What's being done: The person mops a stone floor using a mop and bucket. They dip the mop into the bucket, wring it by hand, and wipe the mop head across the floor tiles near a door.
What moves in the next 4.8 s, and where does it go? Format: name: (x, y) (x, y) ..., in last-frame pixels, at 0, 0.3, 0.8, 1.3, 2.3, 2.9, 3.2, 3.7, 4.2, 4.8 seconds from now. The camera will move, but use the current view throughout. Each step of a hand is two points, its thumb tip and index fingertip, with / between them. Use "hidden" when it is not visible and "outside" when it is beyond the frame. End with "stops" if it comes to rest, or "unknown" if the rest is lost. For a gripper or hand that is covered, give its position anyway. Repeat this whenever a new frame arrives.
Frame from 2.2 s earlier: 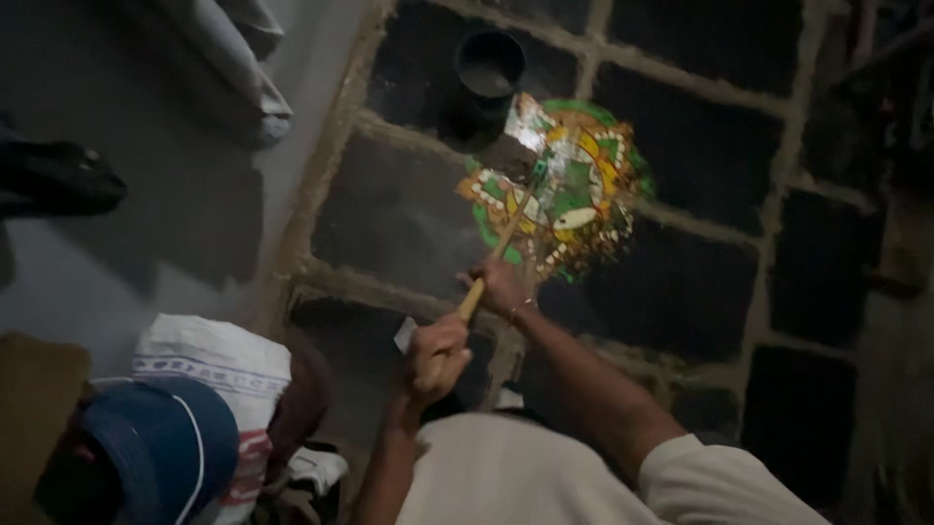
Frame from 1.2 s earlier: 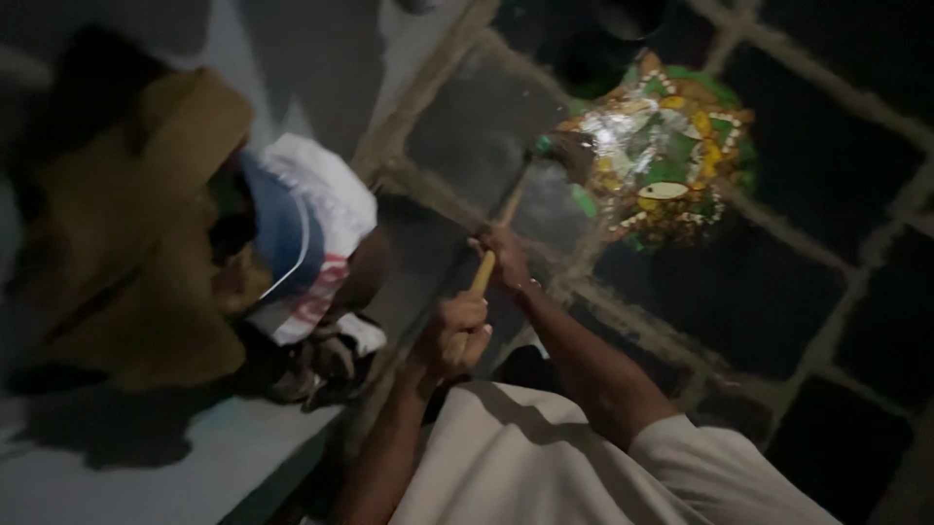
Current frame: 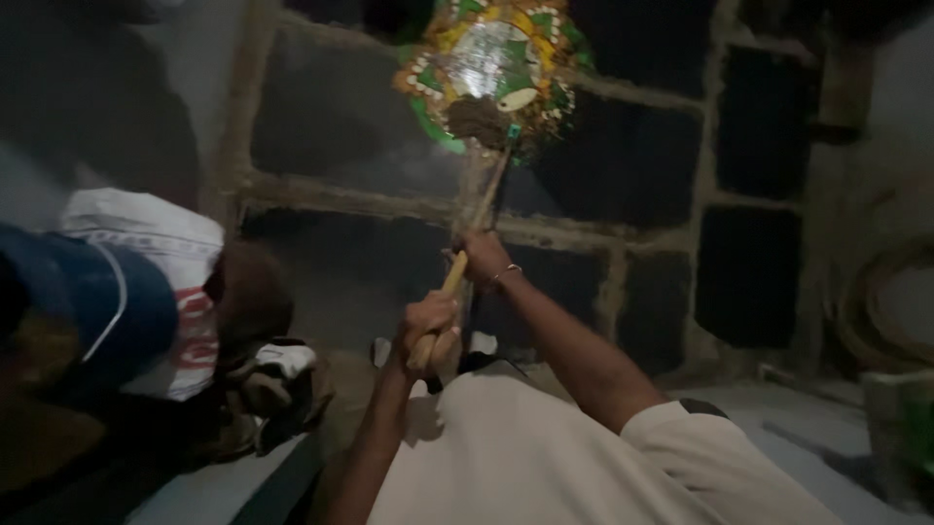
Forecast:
wooden-handled mop: (483, 209) (577, 233) (567, 248) (311, 269) (364, 294) (624, 333) (645, 370) (482, 307) (239, 306) (295, 332)
left hand: (453, 326)/(438, 328) (533, 332)/(521, 325) (520, 334)/(503, 328) (286, 404)/(258, 412) (309, 426)/(285, 428) (566, 410)/(561, 406) (591, 427)/(577, 416) (415, 399)/(397, 400) (202, 444)/(174, 459) (290, 483)/(265, 490)
right hand: (449, 259)/(456, 253) (526, 261)/(537, 262) (521, 257)/(532, 268) (302, 300)/(323, 302) (339, 318)/(358, 323) (557, 331)/(563, 336) (588, 352)/(595, 369) (453, 293)/(461, 302) (242, 327)/(259, 328) (292, 350)/(315, 352)

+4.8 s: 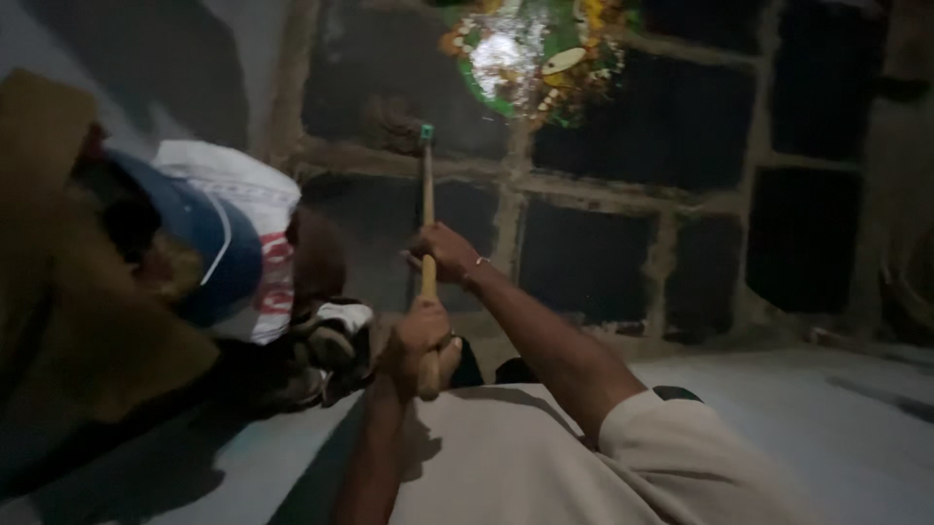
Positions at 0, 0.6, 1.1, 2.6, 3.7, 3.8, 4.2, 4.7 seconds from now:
wooden-handled mop: (428, 219) (664, 254) (680, 278) (554, 317) (484, 307) (434, 318) (381, 331) (564, 336)
left hand: (456, 336)/(435, 341) (627, 352)/(617, 346) (638, 352)/(633, 350) (597, 486)/(586, 480) (487, 448)/(477, 448) (459, 454)/(453, 452) (439, 465)/(422, 459) (569, 498)/(564, 498)
right hand: (405, 253)/(424, 257) (602, 266)/(612, 280) (622, 281)/(630, 298) (532, 333)/(544, 346) (467, 318)/(464, 307) (434, 312)/(425, 294) (388, 353)/(398, 356) (528, 355)/(543, 361)

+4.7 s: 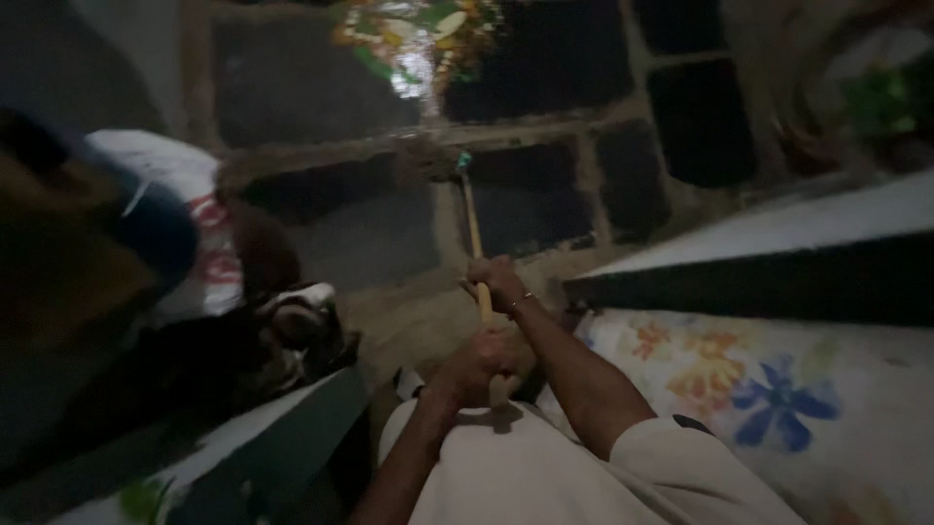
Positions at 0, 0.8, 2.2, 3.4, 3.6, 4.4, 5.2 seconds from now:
wooden-handled mop: (476, 245) (552, 243) (407, 273) (476, 274) (403, 283) (419, 345) (496, 340)
left hand: (509, 378)/(503, 378) (504, 319)/(491, 314) (522, 393)/(510, 388) (468, 398)/(454, 399) (441, 427)/(422, 427) outside/(494, 522) (496, 456)/(470, 455)
right hand: (461, 283)/(477, 285) (509, 246)/(516, 262) (415, 299)/(432, 300) (454, 278)/(469, 292) (406, 282)/(415, 307) (427, 352)/(445, 357) (486, 313)/(502, 324)

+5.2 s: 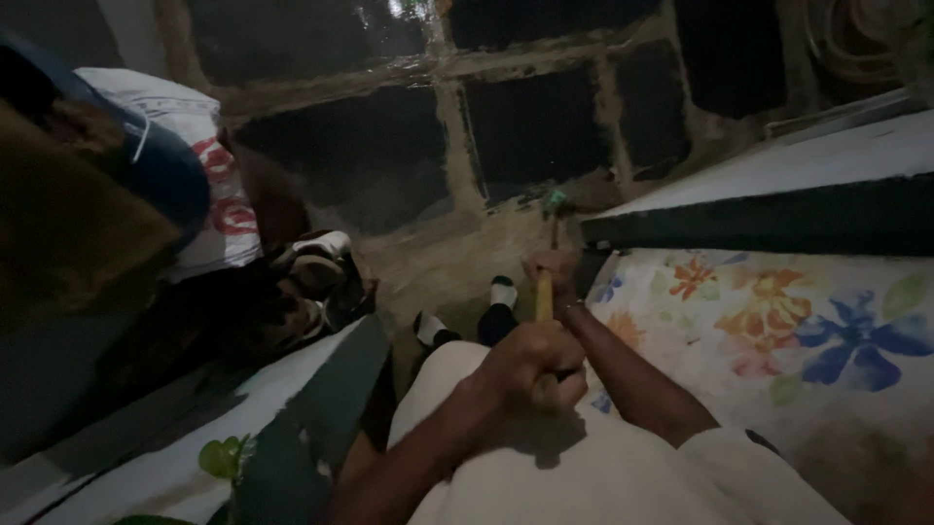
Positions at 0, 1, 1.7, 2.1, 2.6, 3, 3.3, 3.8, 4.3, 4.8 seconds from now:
wooden-handled mop: (547, 277) (516, 299) (496, 255) (394, 264) (466, 237) (602, 261) (591, 243) (434, 121) (308, 123) (457, 52)
left hand: (568, 377)/(543, 376) (668, 478)/(677, 476) (507, 387)/(479, 385) (519, 392)/(485, 399) (585, 417)/(567, 403) (618, 388)/(601, 378) (588, 344)/(566, 331) (423, 223)/(405, 219) (405, 190)/(382, 196) (490, 166)/(468, 157)
right hand: (525, 259)/(540, 272) (511, 301)/(525, 308) (478, 251)/(494, 263) (388, 283)/(403, 287) (460, 258)/(479, 265) (576, 253)/(581, 271) (572, 241)/(571, 263) (422, 152)/(435, 164) (321, 182)/(328, 180) (446, 105)/(452, 108)

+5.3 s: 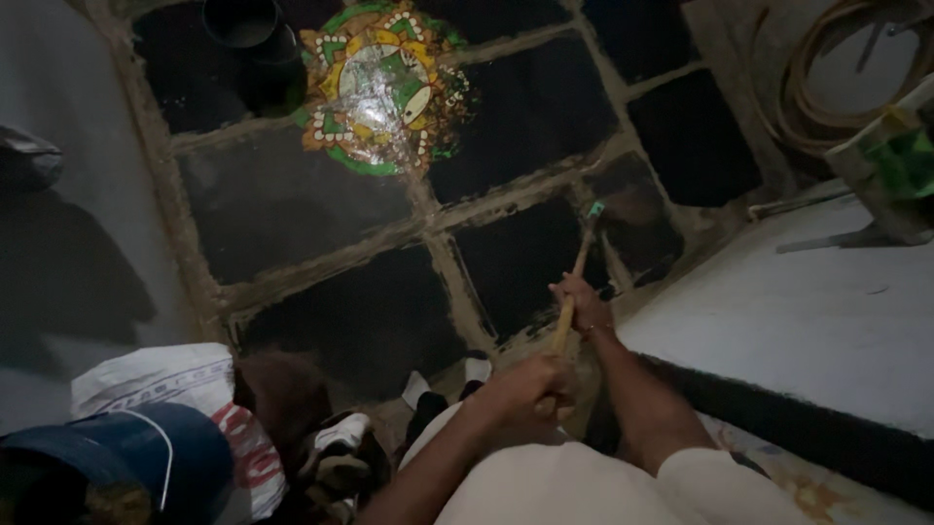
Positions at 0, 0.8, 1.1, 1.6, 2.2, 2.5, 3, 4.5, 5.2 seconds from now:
wooden-handled mop: (575, 280) (391, 217) (292, 186) (343, 103) (448, 36) outside (486, 7) (507, 317) (361, 283)
left hand: (554, 411)/(545, 404) (418, 340)/(400, 343) (348, 280)/(324, 281) (339, 206)/(336, 200) (374, 102)/(376, 97) (379, 44)/(386, 47) (414, 31)/(415, 45) (379, 306)/(382, 315) (303, 156)/(309, 165)
right hand: (552, 286)/(559, 290) (394, 236)/(394, 238) (315, 225)/(314, 223) (348, 143)/(352, 142) (433, 95)/(440, 80) (449, 43)/(431, 43) (478, 54)/(475, 56) (441, 335)/(446, 335) (357, 277)/(362, 281)

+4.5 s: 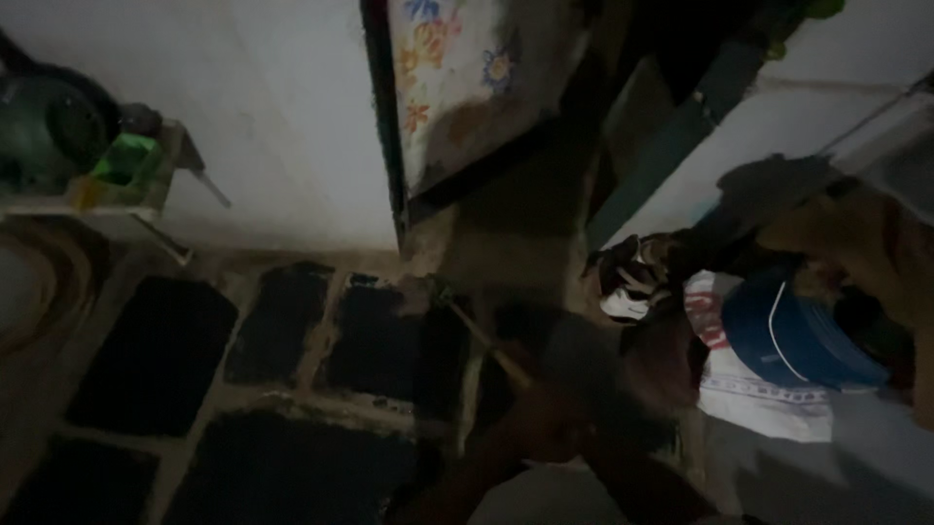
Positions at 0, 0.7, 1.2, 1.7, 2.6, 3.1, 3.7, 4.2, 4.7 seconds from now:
wooden-handled mop: (489, 344) (559, 485) outside outside (682, 333) (664, 357) (697, 381) (700, 333) (708, 338)
floral-patterned door: (482, 80) (482, 80) (482, 80) (482, 80) (482, 80) (555, 157) (570, 170) (603, 131) (624, 147)
left hand: (588, 442)/(587, 435) outside outside outside (671, 321)/(685, 324) (639, 274)/(637, 262) (639, 285)/(635, 269) (662, 270)/(666, 272) (657, 293)/(644, 304)
right hand: (532, 387)/(524, 385) (543, 500)/(537, 494) outside outside (676, 331)/(677, 333) (654, 348)/(654, 351) (689, 377)/(692, 373) (705, 325)/(691, 315) (716, 310)/(717, 309)

